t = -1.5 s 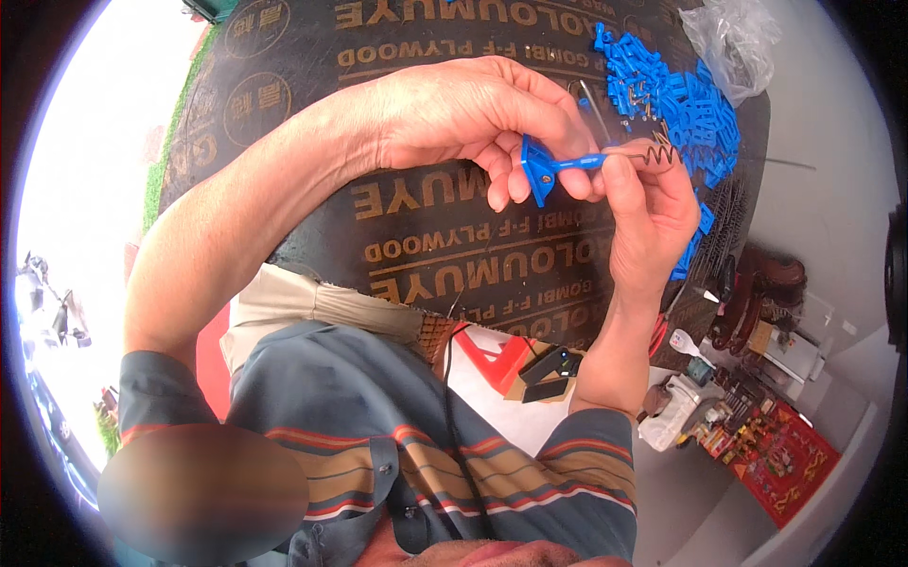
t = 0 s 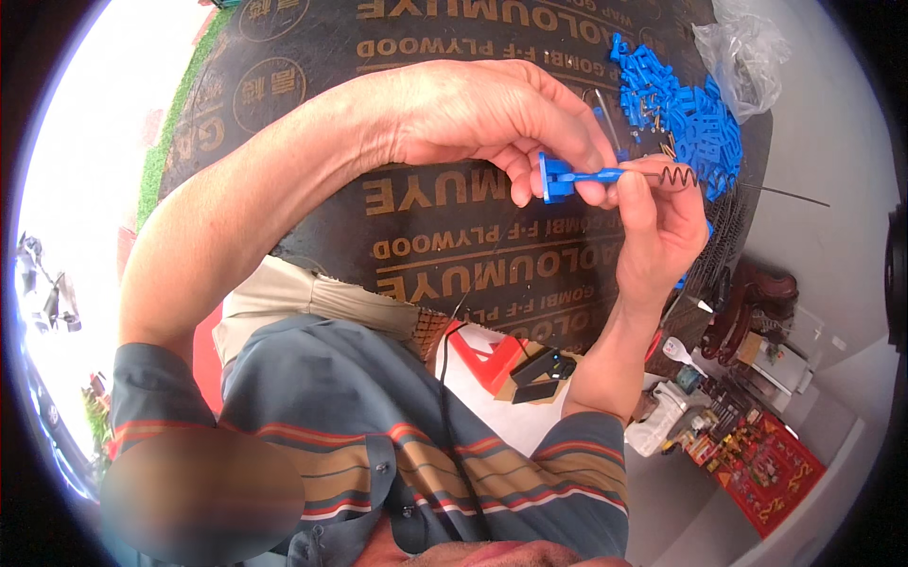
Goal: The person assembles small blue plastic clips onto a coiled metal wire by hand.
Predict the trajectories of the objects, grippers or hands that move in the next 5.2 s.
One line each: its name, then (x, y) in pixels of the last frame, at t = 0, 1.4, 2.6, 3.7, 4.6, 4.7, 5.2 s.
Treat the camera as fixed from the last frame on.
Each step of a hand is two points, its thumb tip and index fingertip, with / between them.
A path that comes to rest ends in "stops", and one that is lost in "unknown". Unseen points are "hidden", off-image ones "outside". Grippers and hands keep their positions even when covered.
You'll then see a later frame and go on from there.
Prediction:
blue plastic clip with stem: (562, 179) (551, 183) (558, 159) (541, 160) stops
coiled metal wire: (671, 176) (646, 154) (590, 116) (570, 107) stops
left hand: (607, 160)/(605, 179) (588, 171)/(583, 154) (567, 135)/(557, 121) (562, 124)/(557, 119) (568, 119)/(572, 115) stops
right hand: (623, 175)/(627, 163) (606, 159)/(611, 152) (560, 146)/(576, 149) (562, 142)/(570, 140) (562, 142)/(567, 136) stops

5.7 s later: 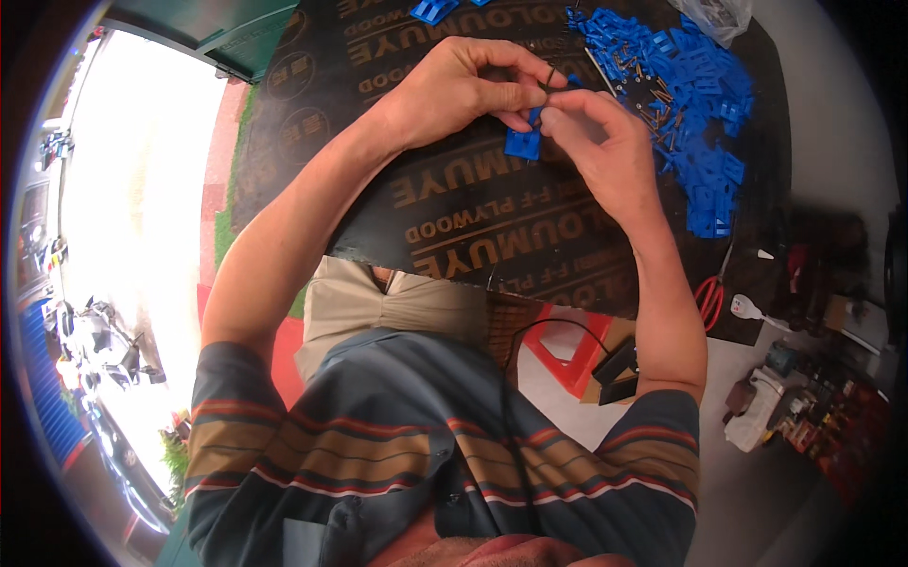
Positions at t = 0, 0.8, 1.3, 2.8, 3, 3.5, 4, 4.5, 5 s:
blue plastic clip with stem: (524, 140) (520, 150) (511, 147) (532, 135) (554, 100) (550, 95) (544, 103) (536, 96) (532, 96)
coiled metal wire: (549, 78) (554, 97) hidden hidden (623, 83) (645, 85) (653, 95) (655, 106) (658, 110)
left hand: (538, 95)/(558, 85) (545, 109)/(539, 106) (538, 105)/(539, 100) (561, 105)/(557, 91) (568, 118)/(567, 94) (564, 108)/(563, 94) (566, 116)/(581, 109) stops
right hand: (546, 118)/(551, 108) (540, 133)/(549, 124) (538, 128)/(550, 119) (567, 105)/(580, 109) (592, 96)/(592, 97) (612, 89)/(597, 90) (624, 104)/(623, 92) (617, 107)/(608, 99) (634, 97)/(607, 115)

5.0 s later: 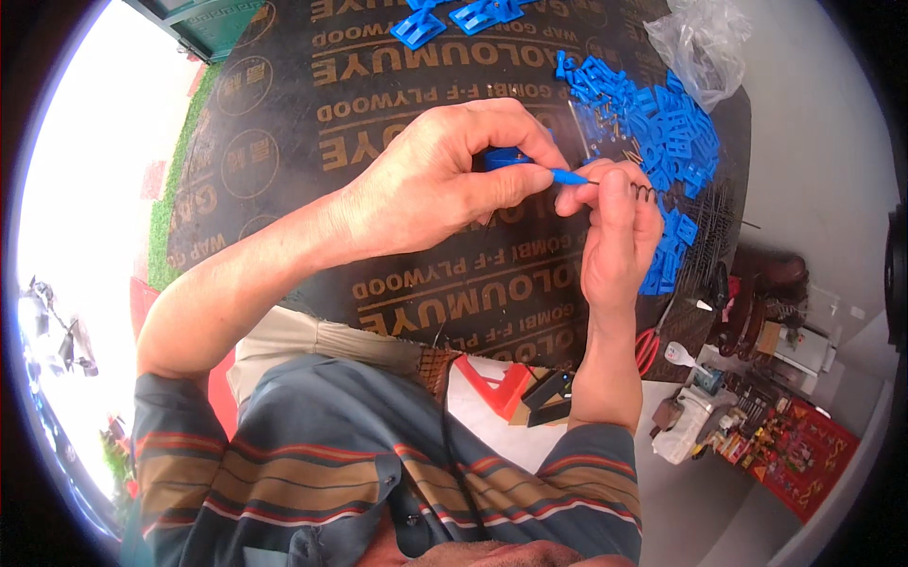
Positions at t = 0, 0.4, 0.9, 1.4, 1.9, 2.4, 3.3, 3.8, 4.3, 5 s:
coiled metal wire: (637, 191) (636, 193) (633, 202) (646, 207) (648, 206) (632, 200) (636, 203) (640, 206) stops
left hand: (545, 182)/(555, 176) (543, 189)/(552, 174) (546, 192)/(550, 175) (546, 192)/(567, 173) (549, 194)/(567, 174) (550, 190)/(560, 172) (547, 197)/(557, 166) stops
right hand: (617, 175)/(583, 186) (612, 178)/(580, 182) (588, 191)/(593, 175) (593, 192)/(602, 181) (602, 191)/(610, 181) (654, 194)/(599, 172) (589, 192)/(598, 178) (590, 194)/(600, 181) (591, 196)/(600, 184) (588, 196)/(595, 188)

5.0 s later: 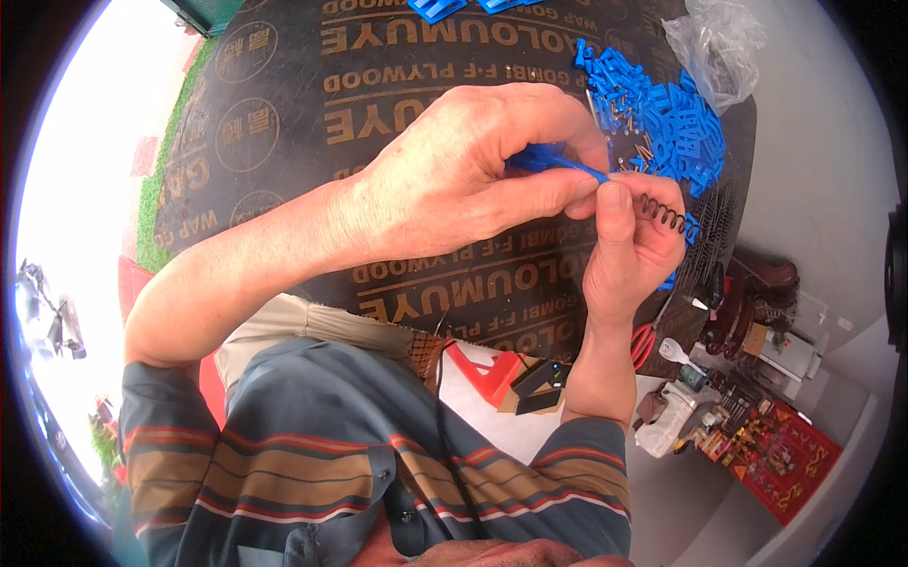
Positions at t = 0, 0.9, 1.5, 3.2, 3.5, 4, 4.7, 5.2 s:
left hand: (572, 191)/(584, 162) (575, 183)/(591, 160) (571, 182)/(587, 157) (570, 179)/(584, 157) (570, 182)/(581, 159) (568, 170)/(580, 153) (568, 175)/(574, 158) (567, 167)/(571, 157)

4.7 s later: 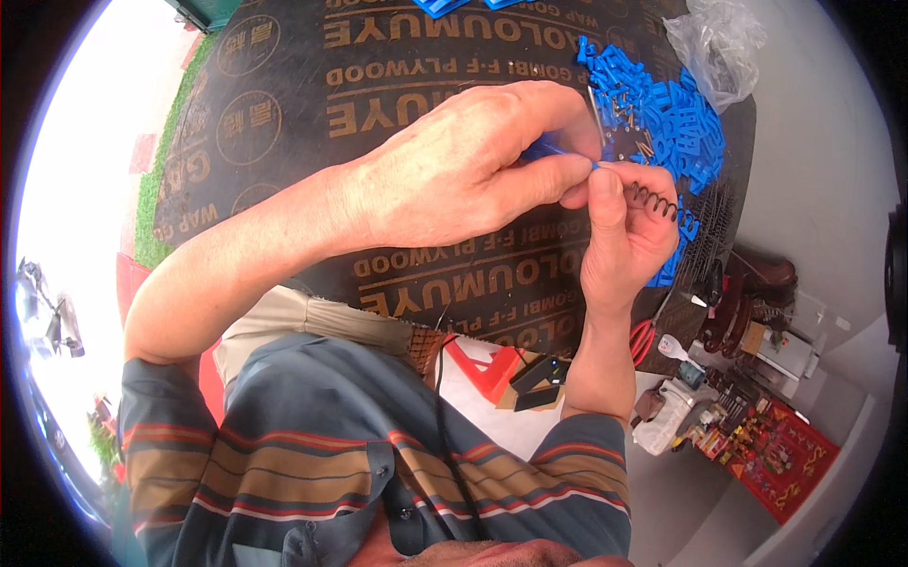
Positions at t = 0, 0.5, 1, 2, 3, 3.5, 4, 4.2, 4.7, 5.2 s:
blue plastic clip with stem: (543, 147) (540, 145) (539, 141) (565, 160) (567, 160) (550, 156) stops
left hand: (572, 170)/(577, 154) (571, 162)/(575, 153) (573, 161)/(572, 155) (565, 141)/(559, 146) (559, 150)/(563, 148) (559, 176)/(573, 147) (566, 175)/(574, 141) (569, 179)/(574, 141) stops

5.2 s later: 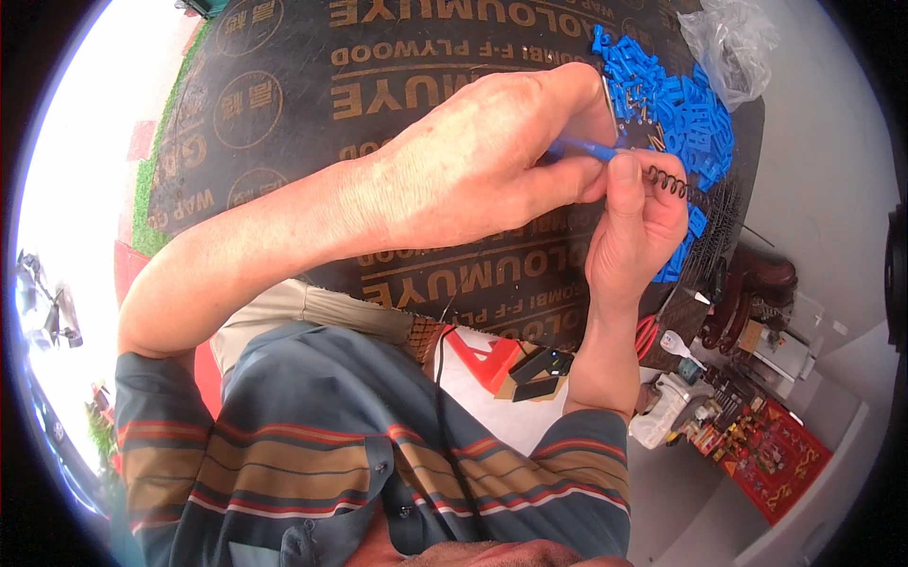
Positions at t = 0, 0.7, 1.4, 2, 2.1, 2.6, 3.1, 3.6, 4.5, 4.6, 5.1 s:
blue plastic clip with stem: (569, 146) (569, 145) (568, 146) (564, 144) (563, 143) (551, 141) (547, 140) (548, 136) (579, 146) (577, 145) (553, 141)
coiled metal wire: (661, 179) (661, 178) (661, 179) (662, 180) (662, 180) (659, 181) (660, 180) (661, 179) (651, 180) (651, 178) (622, 200)
left hand: (592, 168)/(593, 135) (591, 164)/(592, 139) (590, 166)/(588, 136) (591, 162)/(588, 139) (591, 160)/(587, 138) (588, 152)/(582, 142) (590, 145)/(588, 142) (594, 147)/(587, 141) (566, 122)/(575, 136) (566, 120)/(573, 133) (541, 109)/(555, 123)

